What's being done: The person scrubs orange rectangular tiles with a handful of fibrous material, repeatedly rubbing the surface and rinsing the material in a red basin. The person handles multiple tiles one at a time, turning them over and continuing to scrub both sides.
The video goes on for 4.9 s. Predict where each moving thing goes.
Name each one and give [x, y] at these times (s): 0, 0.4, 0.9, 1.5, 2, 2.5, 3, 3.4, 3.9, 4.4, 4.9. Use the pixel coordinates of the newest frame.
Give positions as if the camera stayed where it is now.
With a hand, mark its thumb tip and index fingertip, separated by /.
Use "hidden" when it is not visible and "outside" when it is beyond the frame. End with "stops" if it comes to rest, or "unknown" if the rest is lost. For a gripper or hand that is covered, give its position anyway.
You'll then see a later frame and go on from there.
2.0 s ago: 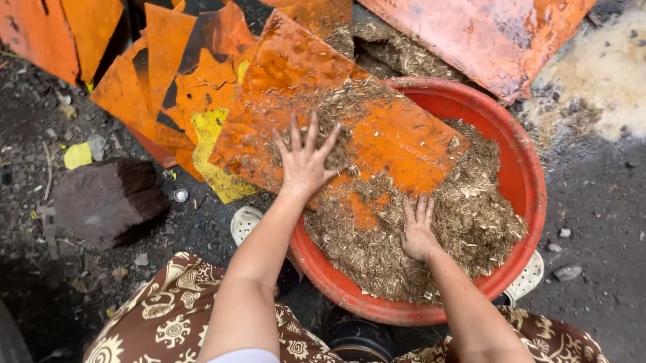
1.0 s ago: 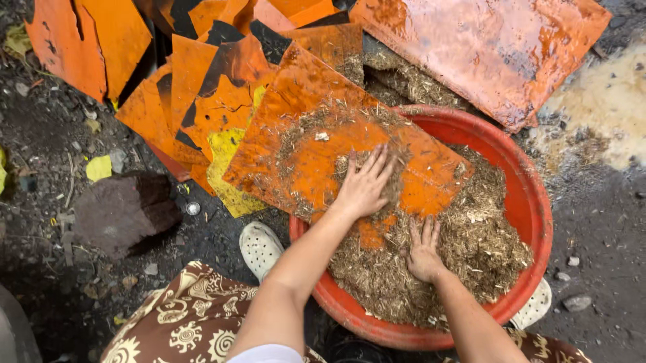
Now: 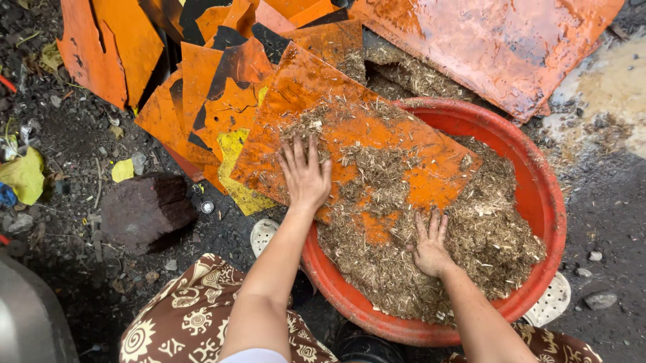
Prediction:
orange rectangular tile: [345, 144] [345, 144] [345, 144] [345, 144] [345, 144] [345, 144] [345, 144] [355, 133] [354, 137] [379, 130] [412, 137]
handful of brown fibrous material: [305, 146] [294, 102] [324, 121] [371, 122] [406, 192] [455, 191] [506, 190] [489, 188] [485, 210] [350, 213] [382, 207]
left hand: [326, 158]/[312, 130] [307, 93]/[285, 72] [343, 122]/[330, 96] [378, 117]/[379, 90] [432, 209]/[432, 173] [392, 304]/[415, 276] [407, 265]/[405, 225] [301, 185]/[300, 158] [258, 152]/[246, 136] [264, 168]/[302, 156] [314, 174]/[350, 165]
right hand: [409, 243]/[420, 211] [410, 243]/[420, 209] [417, 244]/[423, 208] [413, 245]/[422, 213] [411, 246]/[423, 216] [426, 261]/[430, 228] [500, 195]/[517, 181] [460, 212]/[484, 175] [484, 210]/[504, 185] [314, 239]/[367, 180] [364, 219]/[381, 189]

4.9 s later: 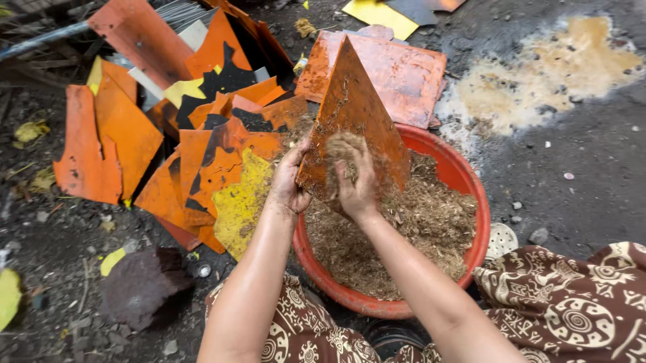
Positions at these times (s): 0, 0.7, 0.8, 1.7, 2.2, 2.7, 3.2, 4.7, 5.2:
orange rectangular tile: [353, 126] [375, 119] [375, 108] [372, 132] [358, 149] [355, 146] [356, 150] [352, 131] [349, 143]
handful of brown fibrous material: [346, 156] [341, 161] [344, 148] [368, 145] [362, 61] [373, 33] [368, 40] [377, 163] [429, 213]
left hand: [302, 135]/[320, 130] [324, 120]/[335, 115] [324, 123]/[336, 119] [348, 149]/[340, 126] [332, 166]/[330, 121] [330, 170]/[333, 129] [329, 169]/[329, 131] [331, 143]/[325, 108] [312, 148]/[316, 137]
right hand: [338, 165]/[343, 148] [334, 146]/[337, 138] [333, 149]/[339, 144] [352, 137]/[352, 126] [351, 69]/[357, 67] [370, 39]/[375, 40] [369, 36]/[378, 32] [375, 162]/[377, 154] [411, 221]/[412, 208]

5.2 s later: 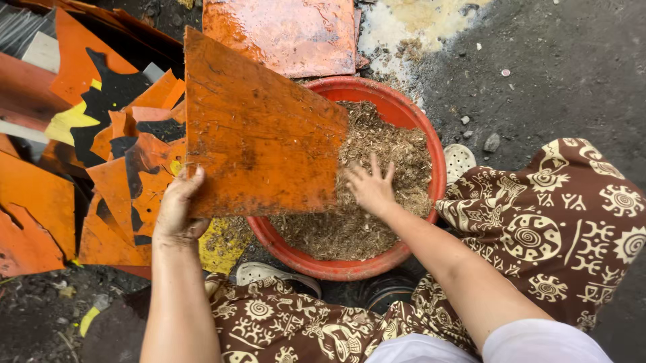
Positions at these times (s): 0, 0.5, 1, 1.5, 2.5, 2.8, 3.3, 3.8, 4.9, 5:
orange rectangular tile: [257, 136] [239, 138] [183, 168] [257, 179] [248, 138] [246, 134] [224, 184] [208, 183] [263, 156] [254, 160]
handful of brown fibrous material: [365, 171] [364, 173] [386, 166] [385, 165] hidden hidden [278, 74] [349, 129] [321, 111] [281, 124]
left hand: [198, 168]/[203, 152] [194, 185]/[199, 182] [111, 255]/[118, 243] [200, 224]/[198, 236] [191, 153]/[175, 144] [154, 193]/[131, 175] [172, 214]/[180, 222] [132, 221]/[139, 219] [198, 166]/[202, 165] [200, 171]/[188, 172]
right hand: [351, 186]/[349, 172] [351, 190]/[365, 163] [372, 170]/[390, 149] [384, 174]/[388, 155] [277, 119]/[263, 102] [266, 97]/[256, 73] [275, 92]/[268, 83] [344, 141]/[343, 115] [311, 130]/[309, 90] [275, 156]/[273, 112]

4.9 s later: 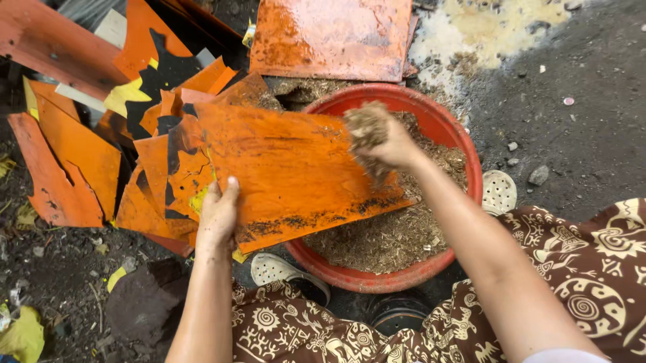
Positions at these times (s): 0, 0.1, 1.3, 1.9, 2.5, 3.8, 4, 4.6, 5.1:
orange rectangular tile: [298, 171] [288, 173] [282, 167] [281, 174] [277, 158] [267, 168] [263, 166] [260, 165] [263, 150]
handful of brown fibrous material: [367, 131] [322, 140] [371, 156] [356, 179] [310, 119] [362, 173] [337, 160] [326, 175] [360, 150]
left hand: [231, 175]/[236, 171] [232, 180]/[221, 175] [253, 197]/[219, 171] [253, 200]/[219, 175] [251, 191]/[225, 169] [240, 193]/[216, 173] [248, 189]/[224, 172] [239, 194]/[213, 171] [238, 183]/[208, 155]
right hand: [353, 150]/[360, 105] [311, 174]/[316, 125] [363, 163]/[367, 152] [347, 182]/[347, 169] [308, 126]/[310, 116] [353, 174]/[354, 163] [338, 165]/[338, 155] [322, 172]/[322, 164] [357, 149]/[355, 141]

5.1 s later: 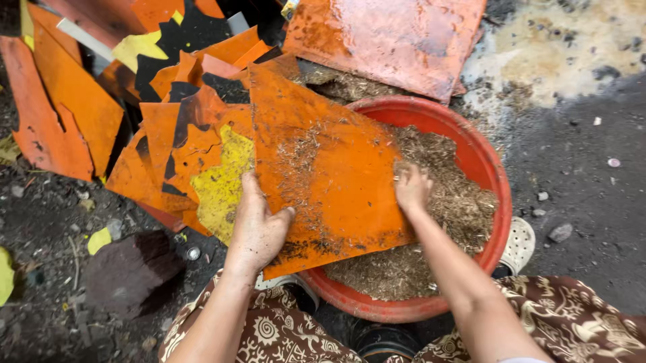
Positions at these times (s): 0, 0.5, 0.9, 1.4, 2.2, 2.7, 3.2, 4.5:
orange rectangular tile: [325, 176] [337, 185] [338, 185] [347, 172] [332, 180] [341, 197] [332, 202] [330, 175]
handful of brown fibrous material: [406, 173] [410, 191] [347, 195] [356, 167] [338, 220] [331, 197] [355, 211] [336, 182]
left hand: [292, 208]/[263, 170] [300, 210]/[273, 171] [296, 208]/[273, 180] [303, 204]/[280, 172] [279, 169]/[260, 159] [306, 177]/[289, 162] [282, 197]/[267, 181] [302, 211]/[269, 174]
right hand: [403, 172]/[403, 163] [405, 186]/[403, 174] [353, 202]/[351, 191] [356, 181]/[357, 169] [348, 227]/[341, 215] [327, 206]/[322, 192] [358, 217]/[351, 211] [342, 186]/[344, 173]

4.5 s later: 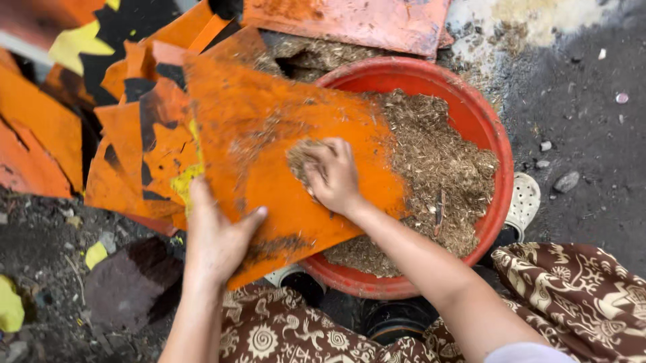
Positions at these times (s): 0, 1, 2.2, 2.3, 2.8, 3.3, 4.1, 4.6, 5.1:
orange rectangular tile: [288, 161] [300, 157] [277, 168] [243, 182] [188, 213] [191, 223] [244, 184] [263, 140] [264, 154]
handful of brown fibrous material: [306, 161] [396, 98] [429, 167] [427, 168] [375, 124] [374, 149] [386, 133] [329, 132] [287, 117]
left hand: [261, 207]/[217, 171] [258, 198]/[228, 168] [205, 213]/[179, 189] [179, 230]/[148, 204] [111, 279]/[94, 257] [112, 274]/[93, 252] [177, 241]/[150, 217] [192, 177]/[168, 155] [197, 177]/[175, 156]
right hand: [313, 165]/[313, 151] [382, 95]/[386, 92] [439, 154]/[431, 151] [444, 145]/[435, 142] [354, 147]/[354, 113] [365, 198]/[363, 161] [386, 154]/[396, 100] [316, 155]/[315, 137] [281, 136]/[290, 121]

